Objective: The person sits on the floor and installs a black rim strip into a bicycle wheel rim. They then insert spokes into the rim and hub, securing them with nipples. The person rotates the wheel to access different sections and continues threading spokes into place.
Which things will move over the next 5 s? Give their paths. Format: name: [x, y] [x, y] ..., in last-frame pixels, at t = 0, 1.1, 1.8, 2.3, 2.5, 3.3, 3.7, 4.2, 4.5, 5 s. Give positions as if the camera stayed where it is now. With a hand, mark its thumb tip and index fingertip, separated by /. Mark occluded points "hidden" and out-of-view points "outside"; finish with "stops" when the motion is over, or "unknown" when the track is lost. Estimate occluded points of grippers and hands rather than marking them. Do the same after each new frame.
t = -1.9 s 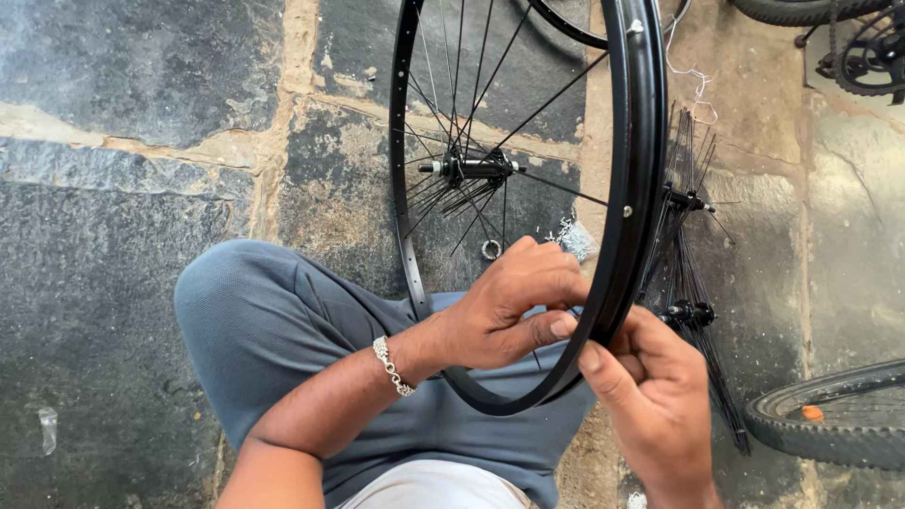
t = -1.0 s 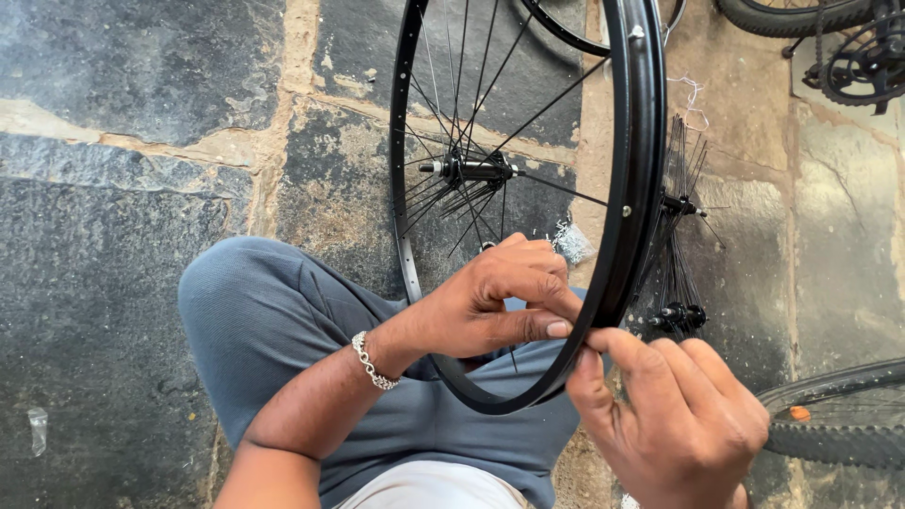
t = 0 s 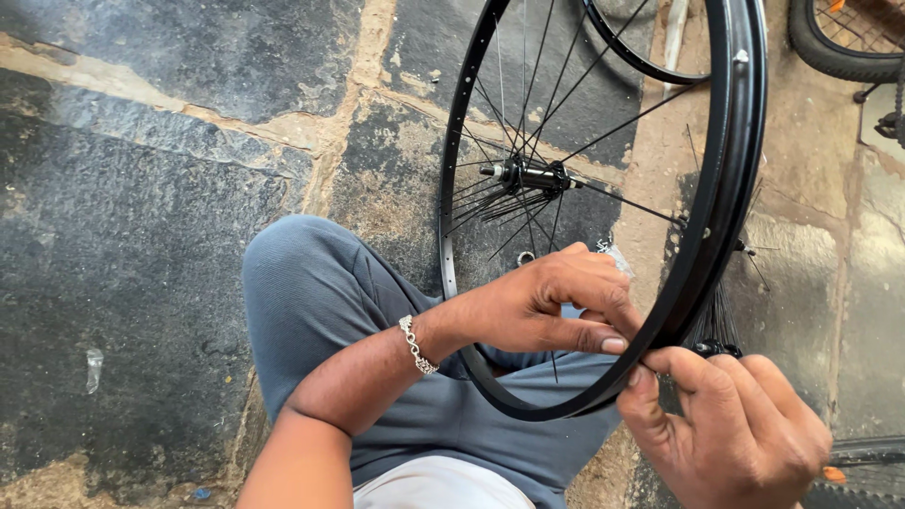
right hand: [649, 353]/[670, 362] [648, 357]/[666, 364] [646, 362]/[667, 358] [638, 368]/[664, 354] [648, 375]/[663, 361] [647, 372]/[667, 367] [647, 371]/[659, 362] [651, 367]/[662, 362] [647, 373]/[672, 363] [645, 374]/[669, 365]

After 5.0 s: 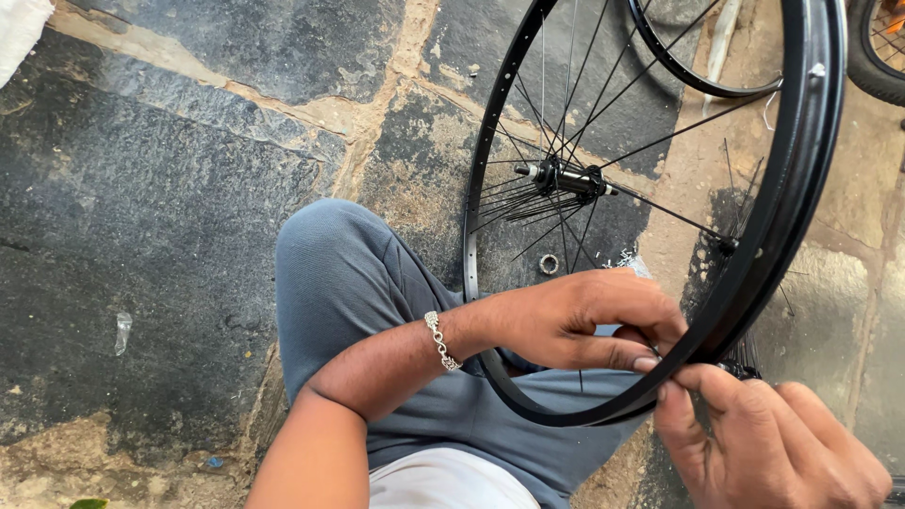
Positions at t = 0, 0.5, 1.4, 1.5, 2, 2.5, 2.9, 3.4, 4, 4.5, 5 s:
black bicycle wheel with hub and spokes: [621, 185] [619, 184] [629, 183] [634, 185] [654, 192] [656, 187] [626, 188] [641, 192] [632, 182] [675, 206] [682, 219]
left hand: [657, 372]/[672, 352] [656, 371]/[673, 339] [668, 366]/[668, 353] [667, 364]/[661, 354] [670, 366]/[651, 356] [673, 361]/[659, 356] [671, 366]/[665, 350] [709, 352]/[710, 342] [623, 372]/[600, 351] [650, 360]/[655, 374] [691, 343]/[694, 363]
right hand: [682, 387]/[708, 381] [675, 379]/[698, 376] [583, 424]/[573, 404] [545, 458]/[530, 443] [529, 457]/[518, 452] [592, 412]/[579, 406] [638, 413]/[622, 406] [661, 431]/[635, 414] [709, 397]/[707, 389] [692, 411]/[700, 407] [738, 430]/[741, 418]

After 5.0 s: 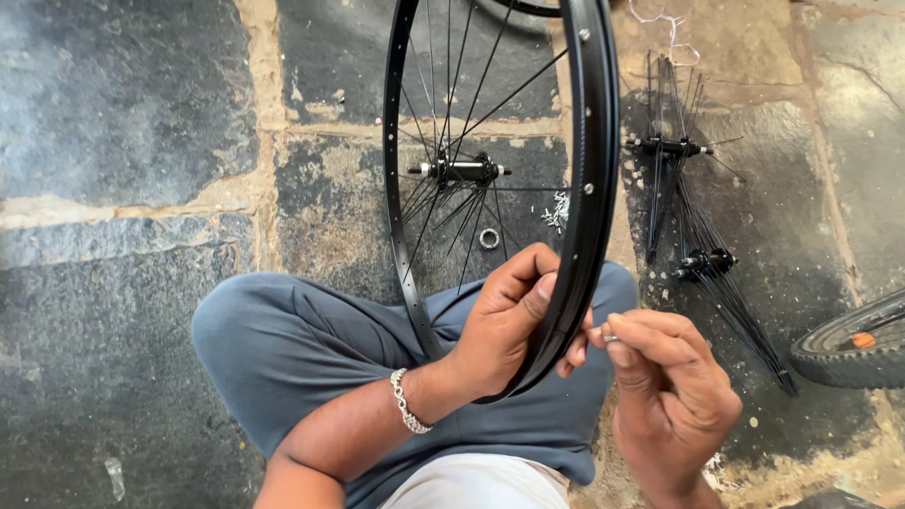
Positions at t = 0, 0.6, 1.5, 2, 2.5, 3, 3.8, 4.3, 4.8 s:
black bicycle wheel with hub and spokes: [488, 170] [495, 170] [465, 172] [457, 173] [461, 169] [460, 174] [448, 177] stops
silver spoke nipple: [609, 335] [568, 321] hidden hidden [557, 311] hidden hidden hidden hidden
left hand: [544, 279]/[561, 294] [543, 287]/[563, 300] [541, 284]/[558, 310] [542, 288]/[555, 298] [527, 312]/[520, 302] [518, 343]/[526, 332] [513, 342]/[524, 329] [506, 340]/[522, 325] [494, 351]/[518, 333]
right hand: [614, 340]/[614, 328] [569, 332]/[586, 324] [567, 312]/[600, 246] [575, 310]/[570, 275] [573, 325]/[569, 300] [569, 328]/[621, 316] [559, 337]/[577, 326] [555, 335]/[566, 327] [546, 334]/[562, 328]

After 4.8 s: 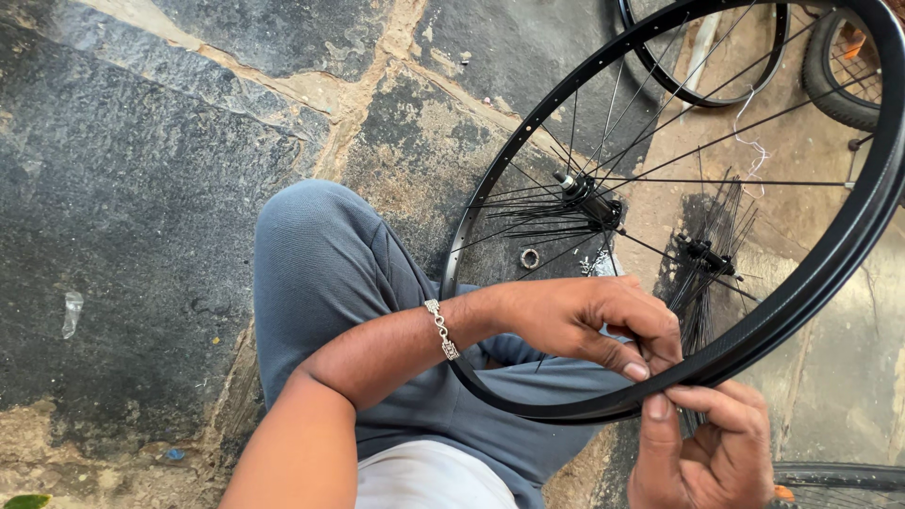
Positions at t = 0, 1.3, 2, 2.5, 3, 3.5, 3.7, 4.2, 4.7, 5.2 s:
black bicycle wheel with hub and spokes: [643, 205] [640, 202] [643, 202] [608, 175] [621, 173] [618, 173] [615, 171] [641, 168] [685, 169] [661, 190]
silver spoke nipple: hidden hidden hidden hidden [688, 327] [682, 329] [702, 325] [747, 315] [731, 317] [720, 318]
left hand: [644, 388]/[661, 380] [655, 383]/[644, 373] [655, 391]/[661, 382] [679, 350]/[727, 326] [676, 332]/[685, 310] [672, 342]/[688, 321] [688, 348]/[687, 333] [622, 260]/[640, 238] [577, 229]/[553, 247] [599, 244]/[578, 281]
right hand: [660, 389]/[682, 391] [658, 401]/[736, 396] [656, 425]/[688, 367] [742, 371]/[694, 359] [711, 381]/[700, 309] [708, 388]/[697, 315] [710, 389]/[701, 320] [775, 350]/[768, 307] [803, 324]/[775, 276] [597, 377]/[592, 352]

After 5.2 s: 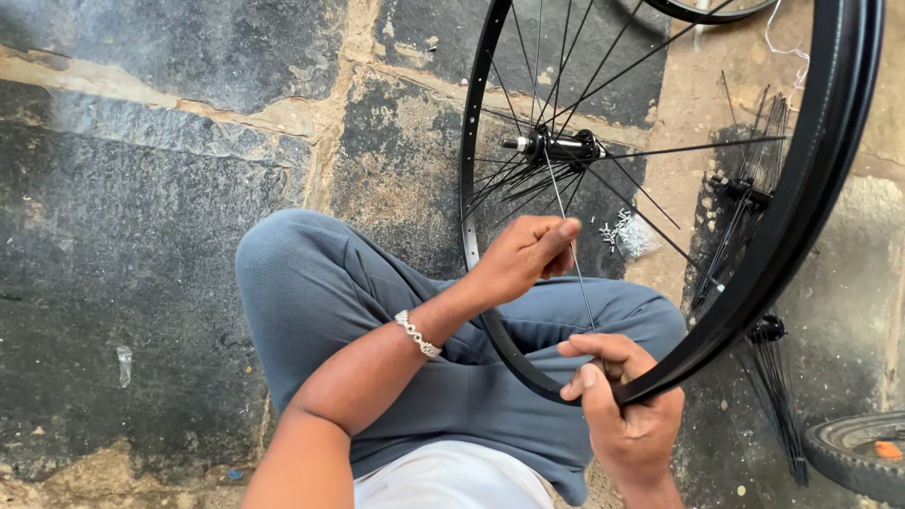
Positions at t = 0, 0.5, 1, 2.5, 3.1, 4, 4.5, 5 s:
black bicycle wheel with hub and spokes: [629, 151] [630, 158] [612, 172] [695, 133] [701, 128] [663, 175] [680, 133] [599, 107]
left hand: [573, 224]/[562, 265] [518, 192]/[540, 172] [526, 183]/[531, 173] [507, 171]/[510, 169] [509, 184]/[498, 176] [674, 293]/[682, 287] [662, 339]/[659, 348] [616, 344]/[611, 360]
right hand: [589, 370]/[581, 343] [590, 367]/[576, 349] [575, 370]/[561, 355] [611, 339]/[620, 340] [652, 308]/[644, 287] [657, 326]/[653, 335] [699, 267]/[698, 264] [615, 234]/[616, 224]

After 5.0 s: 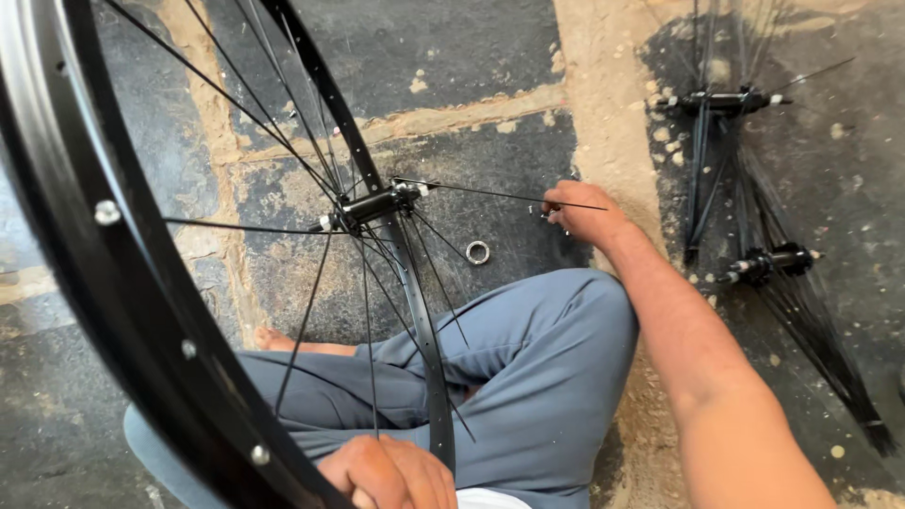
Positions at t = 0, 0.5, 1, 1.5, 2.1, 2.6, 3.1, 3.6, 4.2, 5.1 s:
black bicycle wheel with hub and spokes: [290, 212] [298, 223] [305, 247] [335, 230] [335, 228] [335, 225] [304, 297] [183, 404] [164, 364] [196, 319]
silver spoke nipple: hidden hidden hidden hidden hidden hidden [672, 260] [606, 356] outside hidden
left hand: outside/[385, 508] outside [379, 489]/[409, 488] [395, 427]/[430, 412] [392, 432]/[428, 422] [395, 431]/[430, 417] [358, 494]/[417, 458] [289, 475]/[340, 487] [266, 467]/[325, 487] [302, 446]/[346, 467]
right hand: [553, 222]/[550, 210] [552, 218]/[549, 211] [554, 220]/[560, 213] [542, 219]/[547, 199] [542, 213]/[553, 206] [544, 207]/[545, 182] [678, 255]/[674, 254] [621, 368]/[607, 341] outside outside

